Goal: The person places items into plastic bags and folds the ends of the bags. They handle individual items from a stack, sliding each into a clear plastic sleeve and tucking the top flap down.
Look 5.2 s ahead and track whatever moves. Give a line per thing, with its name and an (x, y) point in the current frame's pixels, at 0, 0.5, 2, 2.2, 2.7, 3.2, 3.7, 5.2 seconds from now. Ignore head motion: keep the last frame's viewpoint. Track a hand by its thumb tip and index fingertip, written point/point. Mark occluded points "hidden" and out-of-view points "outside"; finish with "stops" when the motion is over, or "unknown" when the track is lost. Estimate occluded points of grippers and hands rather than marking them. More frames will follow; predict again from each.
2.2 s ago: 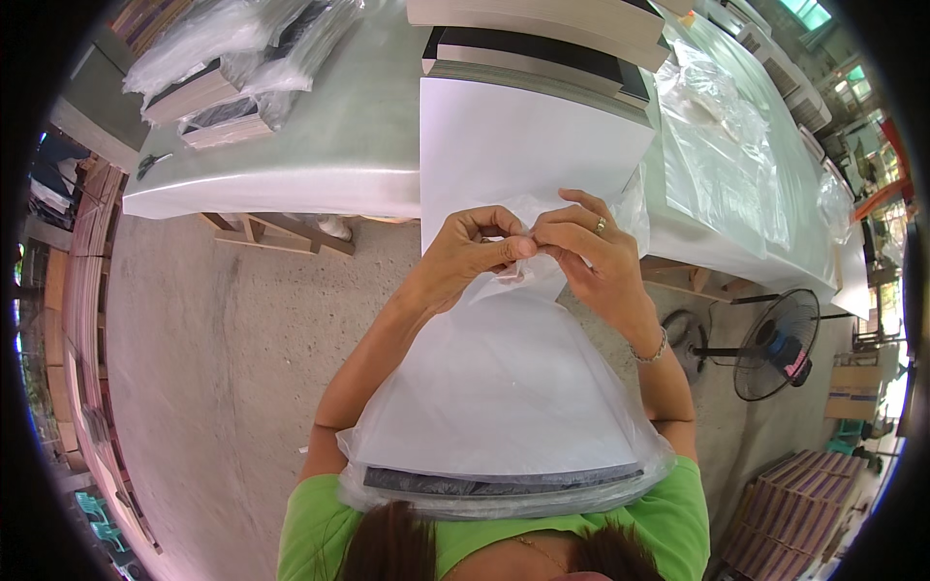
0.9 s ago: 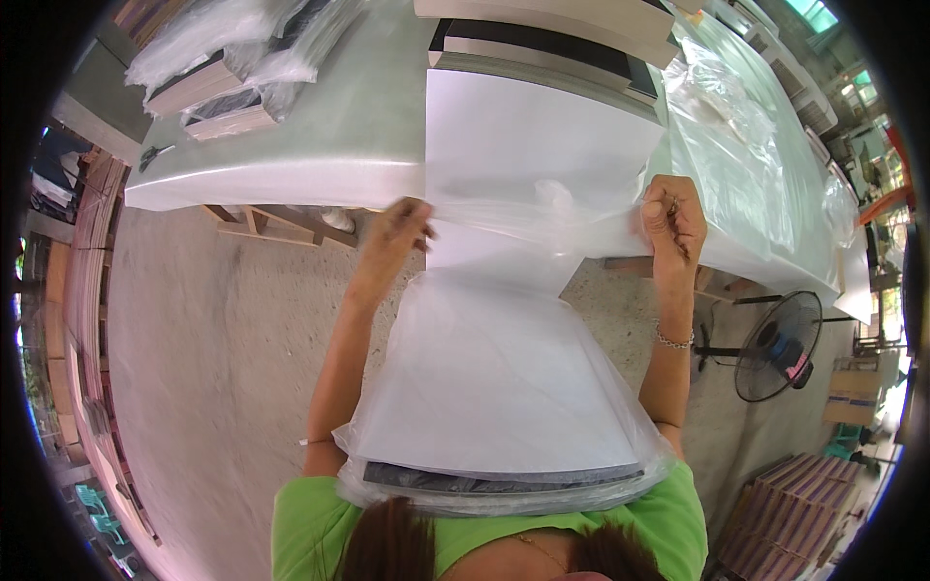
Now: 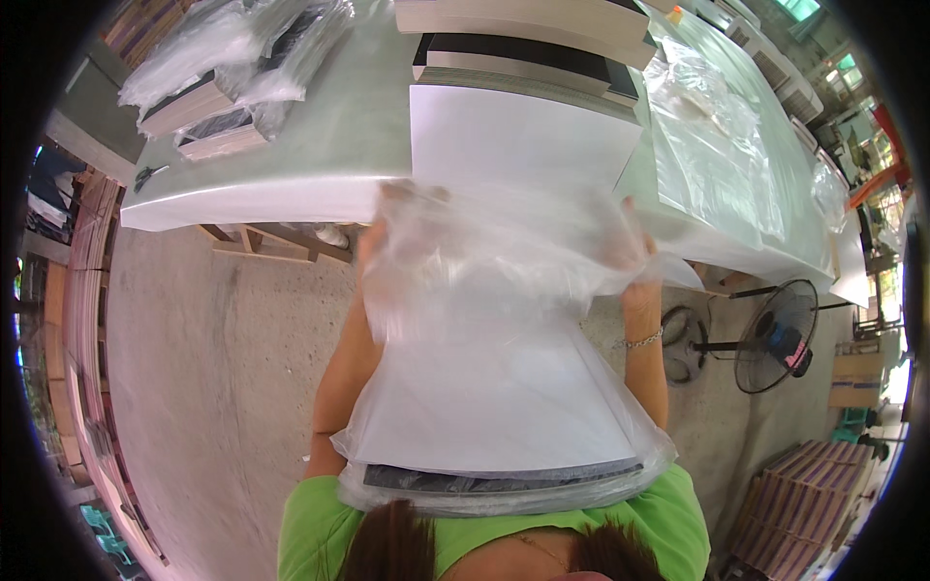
clear plastic bag: (509, 261) (569, 260) (498, 390) (500, 398) stops
black and white board: (516, 157) (516, 157) (495, 391) stops
clear plastic bag: hidden hidden hidden hidden (713, 158) (705, 154) (691, 151) (533, 218)
left hand: (388, 204)/(419, 188) (419, 265)/(432, 209) (411, 293)/(417, 288) (407, 278)/(408, 274) (388, 274)/(389, 269) (392, 270)/(393, 263) (375, 265)/(377, 259) (507, 222)/(509, 233)
right hand: (648, 234)/(612, 202) (715, 265)/(677, 218) (563, 307)/(562, 301) (640, 234)/(642, 230) (708, 170)/(705, 179) (698, 159)/(695, 168) (705, 152)/(696, 159) (583, 197)/(575, 183)

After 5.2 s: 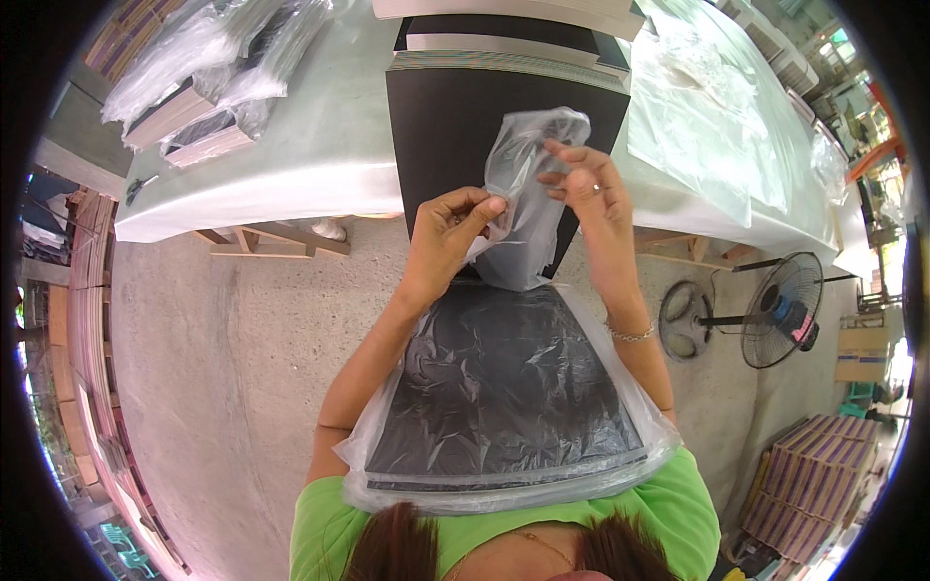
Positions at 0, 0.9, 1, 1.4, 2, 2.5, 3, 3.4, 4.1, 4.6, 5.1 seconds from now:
clear plastic bag: (526, 196) (508, 201) (508, 201) (517, 195) (526, 206) (539, 230) (549, 291) (489, 257) (498, 152) (510, 141) (502, 262)
black and white board: (487, 157) (487, 157) (487, 157) (487, 157) (487, 157) (487, 157) (487, 157) (487, 157) (487, 157) (497, 203) (497, 270)
left hand: (499, 202)/(502, 213) (497, 204)/(500, 216) (486, 200)/(492, 213) (493, 203)/(498, 210) (408, 191)/(422, 201) (527, 236)/(525, 225) (444, 205)/(471, 224) (358, 173)/(403, 153) (377, 144)/(366, 145) (345, 154)/(367, 101) (360, 257)/(383, 245)
right hand: (576, 172)/(568, 158) (503, 231)/(511, 207) (509, 222)/(515, 208) (515, 215)/(521, 201) (639, 209)/(643, 204) (586, 196)/(586, 180) (659, 197)/(619, 181) (612, 284)/(568, 280) (631, 185)/(642, 154) (658, 156)/(652, 106) (652, 244)/(633, 226)

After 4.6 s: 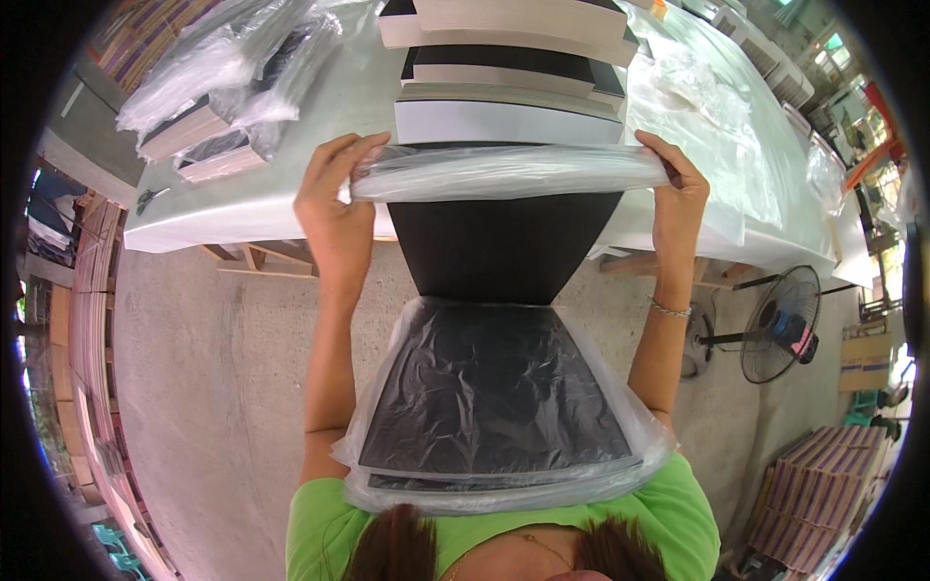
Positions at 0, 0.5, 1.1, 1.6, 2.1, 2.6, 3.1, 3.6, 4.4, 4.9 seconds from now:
clear plastic bag: (509, 171) (503, 284) (498, 390) stops
black and white board: (497, 229) (497, 292) (497, 389) stops
clear plastic bag: hidden hidden hidden (674, 158) (676, 155) (668, 148) (646, 172) (544, 223) (530, 207) (526, 208)
left hand: (357, 180)/(379, 132) (369, 277)/(391, 267) (416, 286)/(417, 283) (394, 281)/(395, 277) (371, 277)/(369, 272) (366, 267)/(366, 259) (529, 237)/(521, 186) (503, 226)/(488, 206) (501, 229)/(467, 189) (475, 205)/(475, 206)
right hand: (649, 180)/(643, 133) (645, 264)/(627, 248) (605, 264)/(604, 261) (672, 152)/(676, 155) (671, 142)/(674, 150) (684, 131)/(676, 140) (692, 133)/(666, 122) (604, 166)/(584, 174) (596, 172)/(570, 163) (589, 166)/(565, 158)

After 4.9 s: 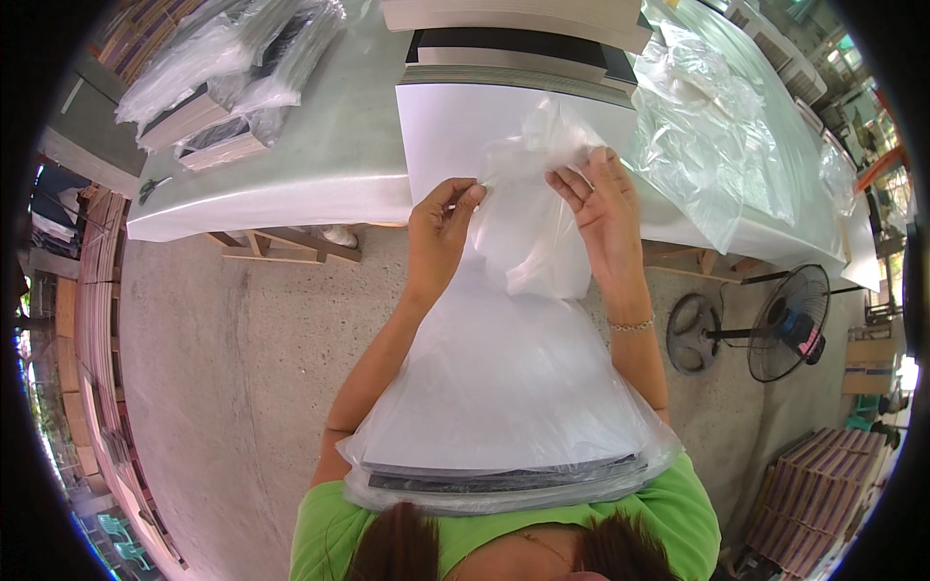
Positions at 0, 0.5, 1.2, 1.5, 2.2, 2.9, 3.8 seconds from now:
clear plastic bag: (535, 196) (522, 194) (521, 225) (483, 234) (515, 276) (514, 285) (554, 309)
clear plastic bag: hidden hidden hidden (684, 297) (557, 284) (584, 279) (676, 322)
left hand: (481, 191)/(482, 193) (494, 202)/(493, 206) (426, 189)/(436, 187) (377, 193)/(385, 194) (516, 265)/(510, 269) (485, 250)/(482, 256) (453, 224)/(489, 249)
right hand: (601, 153)/(576, 145) (507, 225)/(514, 189) (597, 223)/(593, 209) (762, 318)/(759, 307) (543, 275)/(518, 245) (559, 270)/(554, 260) (696, 251)/(661, 238)

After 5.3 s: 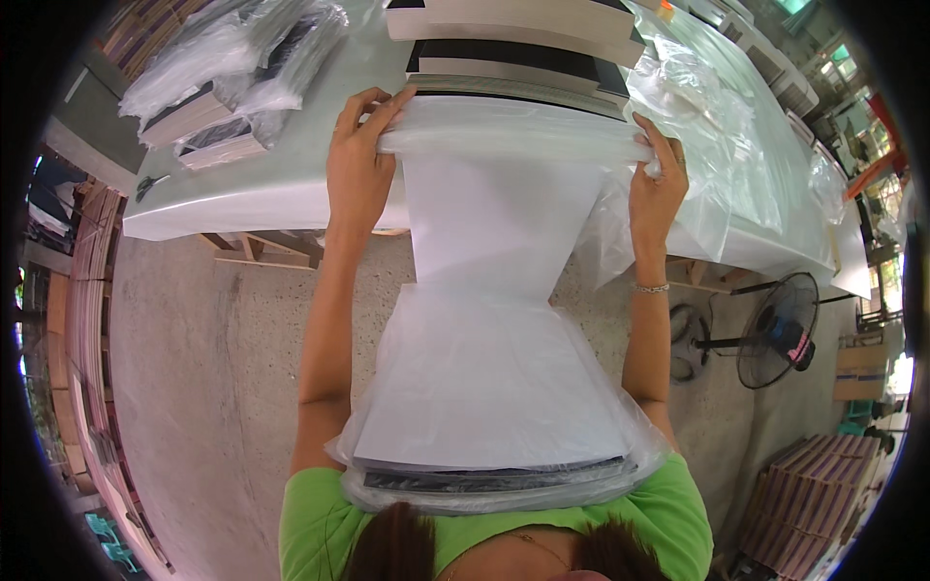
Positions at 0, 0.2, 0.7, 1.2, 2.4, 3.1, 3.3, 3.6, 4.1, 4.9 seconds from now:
clear plastic bag: (511, 134) (509, 151) (497, 280) (487, 390) stops
black and white board: (501, 192) (495, 211) (493, 280) (487, 387) stops
clear plastic bag: (613, 232) (613, 239) (622, 324) (600, 305) (532, 252) (575, 262) (590, 277) (595, 312) (547, 304) (538, 304)
left hand: (379, 154)/(408, 91) (365, 176)/(389, 109) (372, 266)/(394, 242) (411, 273)/(415, 270) (543, 254)/(536, 258) (458, 212)/(471, 221) (441, 219)/(446, 227) (506, 250)/(509, 262) (533, 287)/(523, 289) (507, 259)/(518, 277)
right hand: (648, 166)/(645, 122) (654, 173)/(652, 133) (622, 278)/(611, 257) (635, 251)/(610, 243) (575, 257)/(552, 190) (686, 264)/(671, 253) (759, 311)/(751, 303) (730, 274)/(724, 275) (527, 303)/(537, 267) (531, 284)/(533, 269)

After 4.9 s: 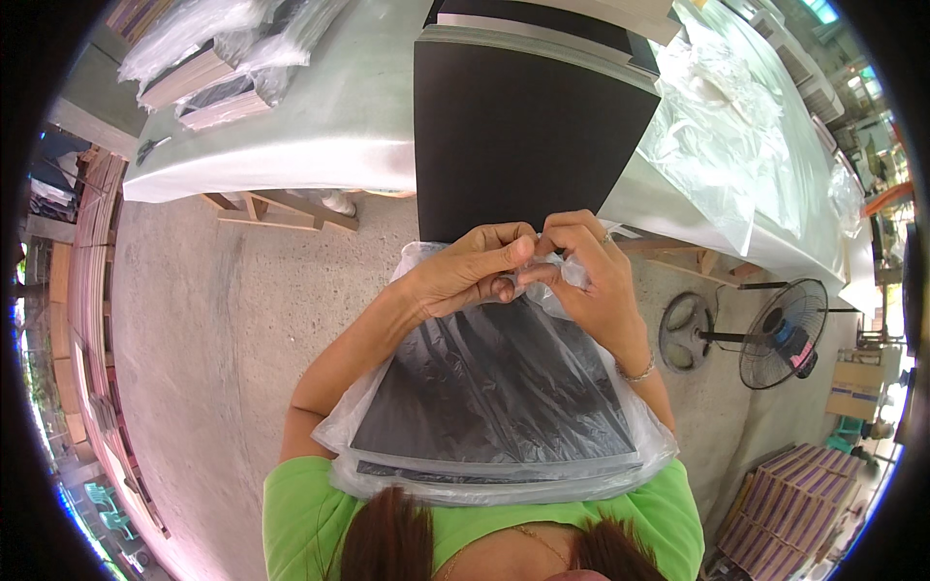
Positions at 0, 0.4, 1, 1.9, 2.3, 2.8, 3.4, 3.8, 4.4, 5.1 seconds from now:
clear plastic bag: (552, 285) (547, 271) (544, 284) (546, 273) (545, 269) (527, 255) (542, 277) (565, 257) (541, 210) (490, 221)
left hand: (523, 233)/(533, 253) (508, 222)/(521, 245) (516, 223)/(536, 256) (529, 261)/(523, 263) (529, 262)/(523, 264) (480, 218)/(477, 229) (479, 168)/(495, 193) (558, 230)/(548, 211) (460, 129)/(484, 166) (342, 149)/(372, 131)
right hand: (546, 262)/(550, 246) (551, 261)/(554, 240) (543, 261)/(539, 247) (547, 250)/(544, 227) (545, 263)/(535, 241) (550, 228)/(550, 227) (566, 228)/(566, 226) (569, 151)/(577, 153) (553, 215)/(546, 192) (521, 209)/(522, 191)

